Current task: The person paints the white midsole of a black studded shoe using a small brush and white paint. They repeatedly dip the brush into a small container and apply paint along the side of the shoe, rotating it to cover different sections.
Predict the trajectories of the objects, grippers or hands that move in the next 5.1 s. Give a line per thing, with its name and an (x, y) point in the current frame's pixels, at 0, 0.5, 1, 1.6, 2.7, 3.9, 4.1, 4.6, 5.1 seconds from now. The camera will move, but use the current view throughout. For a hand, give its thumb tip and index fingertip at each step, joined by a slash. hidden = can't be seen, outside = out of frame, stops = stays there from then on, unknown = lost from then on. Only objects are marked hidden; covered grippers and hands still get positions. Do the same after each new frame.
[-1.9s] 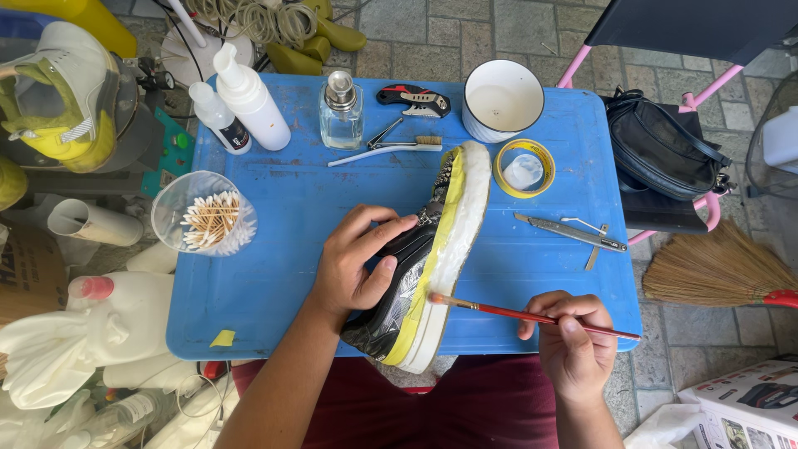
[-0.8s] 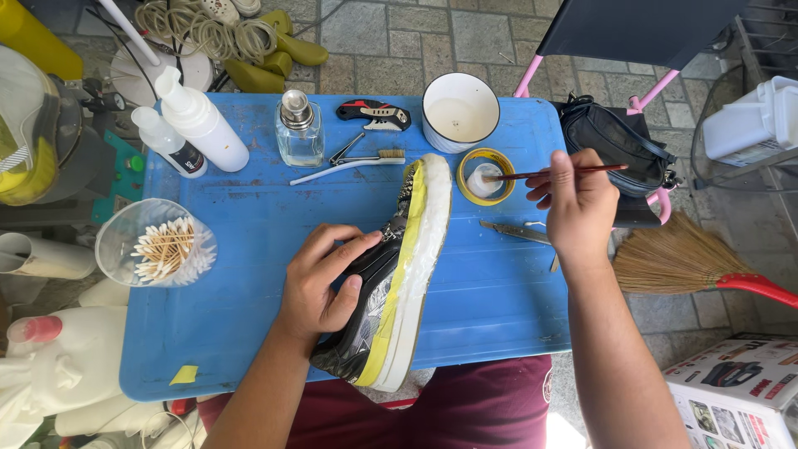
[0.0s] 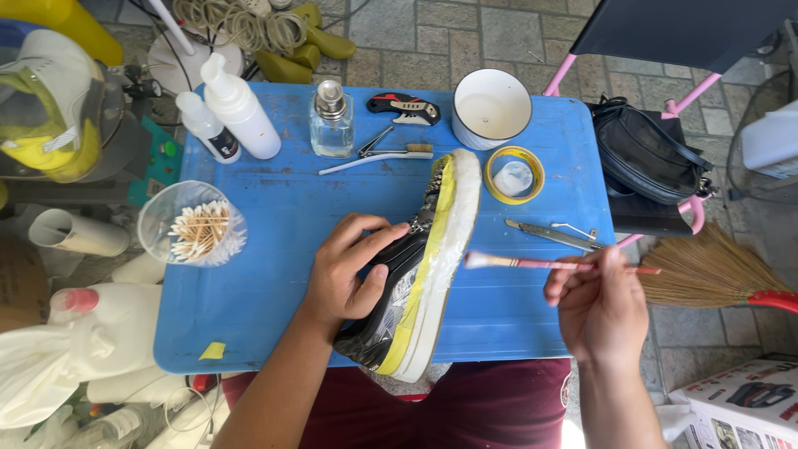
red-handled paintbrush: (564, 266) (526, 319) (528, 320) (527, 319) (528, 329) (599, 278) (633, 233) (567, 176) (595, 172)
right hand: (619, 255)/(585, 270) (561, 327)/(549, 320) (564, 324)/(552, 324) (564, 325)/(551, 326) (569, 333)/(556, 329) (654, 289)/(625, 304) (667, 234)/(654, 245) (561, 164)/(573, 174) (610, 150)/(609, 169)

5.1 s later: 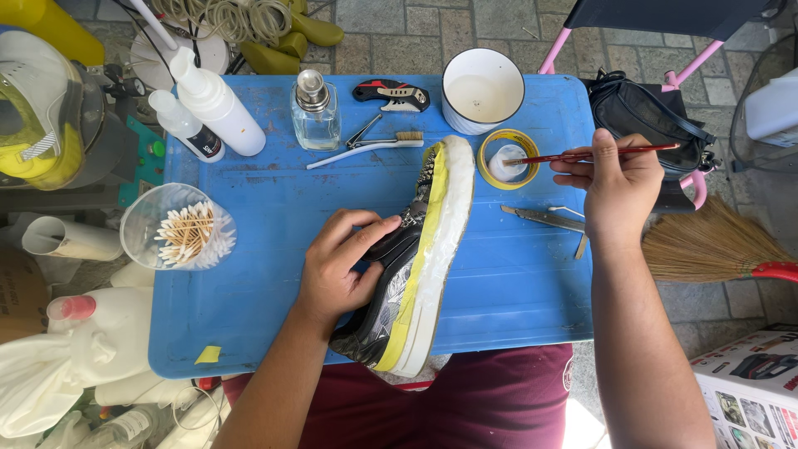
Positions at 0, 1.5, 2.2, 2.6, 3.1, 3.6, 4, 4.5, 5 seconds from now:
red-handled paintbrush: (590, 153) (521, 320) (521, 337) (516, 327) (515, 339) (526, 330) (618, 248) (575, 157) (601, 156)
right hand: (605, 129)/(604, 149) (559, 330)/(547, 322) (565, 342)/(550, 333) (561, 334)/(547, 327) (555, 342)/(542, 335) (574, 336)/(556, 331) (666, 264)/(650, 259) (573, 145)/(580, 154) (631, 134)/(620, 148)

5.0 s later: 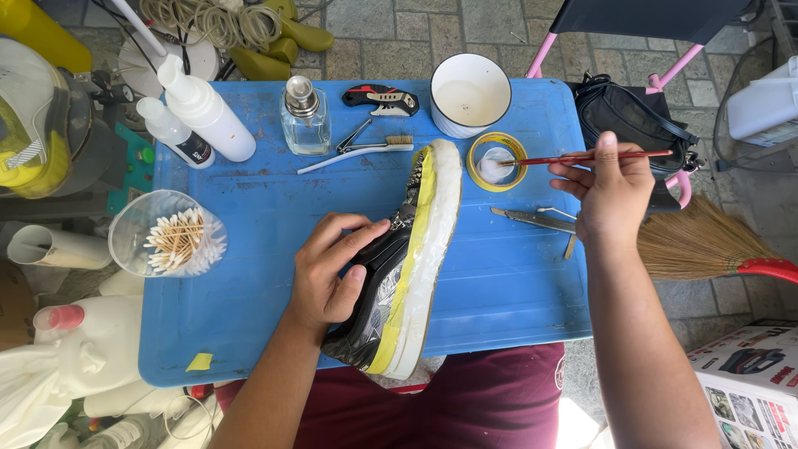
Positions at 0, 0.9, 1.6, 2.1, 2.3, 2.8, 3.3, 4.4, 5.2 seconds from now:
red-handled paintbrush: (585, 157) (496, 335) (509, 338) (507, 323) (506, 319) (512, 331) (501, 324) (507, 322) (511, 331)
left hand: (365, 262)/(382, 224) (360, 267)/(378, 227) (360, 267)/(378, 227) (361, 267)/(378, 228) (362, 268)/(378, 227) (356, 264)/(378, 228) (353, 275)/(378, 228) (351, 276)/(378, 228) (349, 266)/(380, 227)
right hand: (612, 135)/(602, 149) (539, 333)/(524, 329) (551, 338)/(540, 330) (550, 321)/(539, 315) (550, 317)/(537, 312) (556, 327)/(544, 324) (545, 319)/(533, 317) (550, 318)/(539, 315) (554, 325)/(543, 322)

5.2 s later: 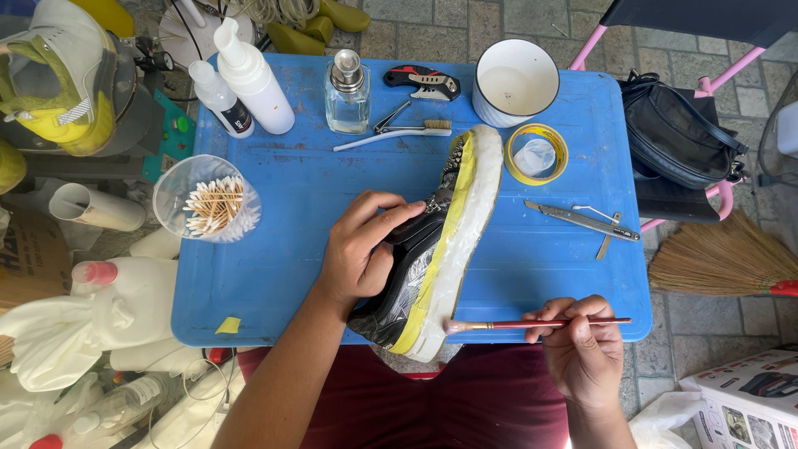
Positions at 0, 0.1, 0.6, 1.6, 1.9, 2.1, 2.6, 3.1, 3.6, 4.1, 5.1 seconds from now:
black studded shoe with white midsole: (430, 248) (431, 248) (430, 247) (431, 247) (431, 247) (431, 247) (442, 259) (437, 265) (425, 257) (426, 239) (421, 229)
red-handled paintbrush: (539, 323) (543, 316) (547, 314) (557, 312) (560, 313) (552, 317) (601, 289) (658, 181) (608, 149) (624, 154) (557, 292)
left hand: (382, 241)/(418, 204) (383, 240)/(418, 204) (381, 242)/(417, 204) (383, 241)/(420, 204) (383, 241)/(420, 204) (382, 241)/(420, 203) (419, 252)/(437, 217) (425, 268)/(447, 246) (400, 259)/(417, 240) (392, 237)/(398, 227) (381, 224)/(379, 213)
right hand: (585, 320)/(573, 317) (588, 316)/(577, 315) (592, 317)/(582, 313) (602, 317)/(592, 309) (604, 319)/(593, 317) (598, 323)/(589, 318) (657, 304)/(631, 303) (667, 168)/(674, 174) (601, 134)/(613, 143) (652, 133)/(645, 148) (610, 288)/(597, 285)

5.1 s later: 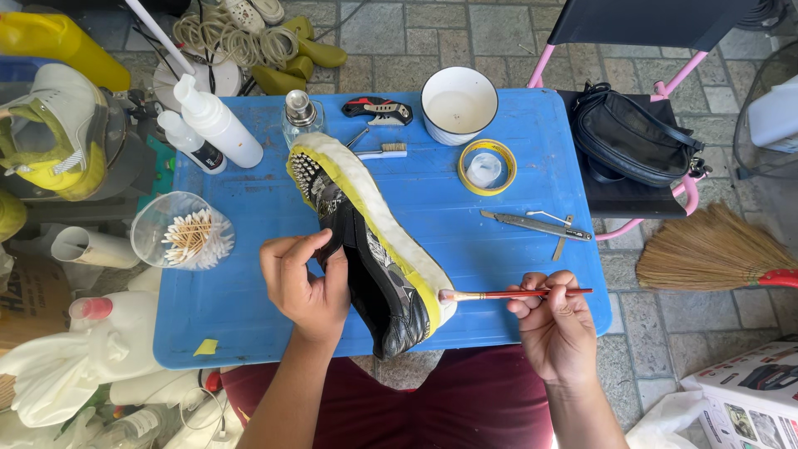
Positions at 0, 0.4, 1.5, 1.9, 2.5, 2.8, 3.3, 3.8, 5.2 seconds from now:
red-handled paintbrush: (515, 294) (509, 289) (516, 285) (522, 295) (524, 282) (523, 292) (531, 293) (534, 290) (554, 163)
left hand: (332, 242)/(325, 233) (331, 241)/(324, 234) (329, 240)/(321, 238) (326, 251)/(310, 243) stops
right hand: (563, 286)/(551, 285) (556, 283)/(546, 282) (562, 279)/(551, 282) (570, 288)/(558, 287) (575, 274)/(564, 272) (573, 282)/(561, 282) (576, 285)/(570, 286) (582, 292)/(575, 283) (550, 156)/(565, 160)

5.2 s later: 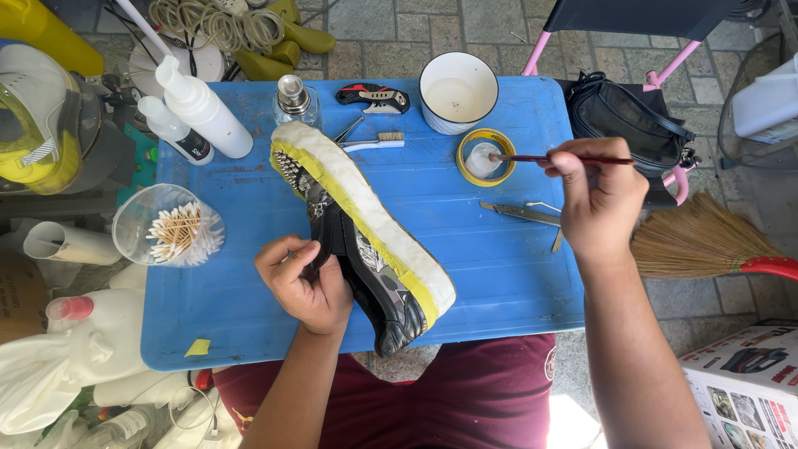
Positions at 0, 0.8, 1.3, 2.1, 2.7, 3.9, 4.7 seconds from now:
red-handled paintbrush: (561, 158) (558, 146) (571, 159) (521, 293) (525, 281) (539, 261) (546, 238)
right hand: (557, 152)/(572, 156) (571, 124)/(574, 135) (622, 143)/(606, 150) (570, 278)/(559, 275) (570, 270)/(560, 266) (587, 245)/(581, 237) (585, 221)/(584, 209)

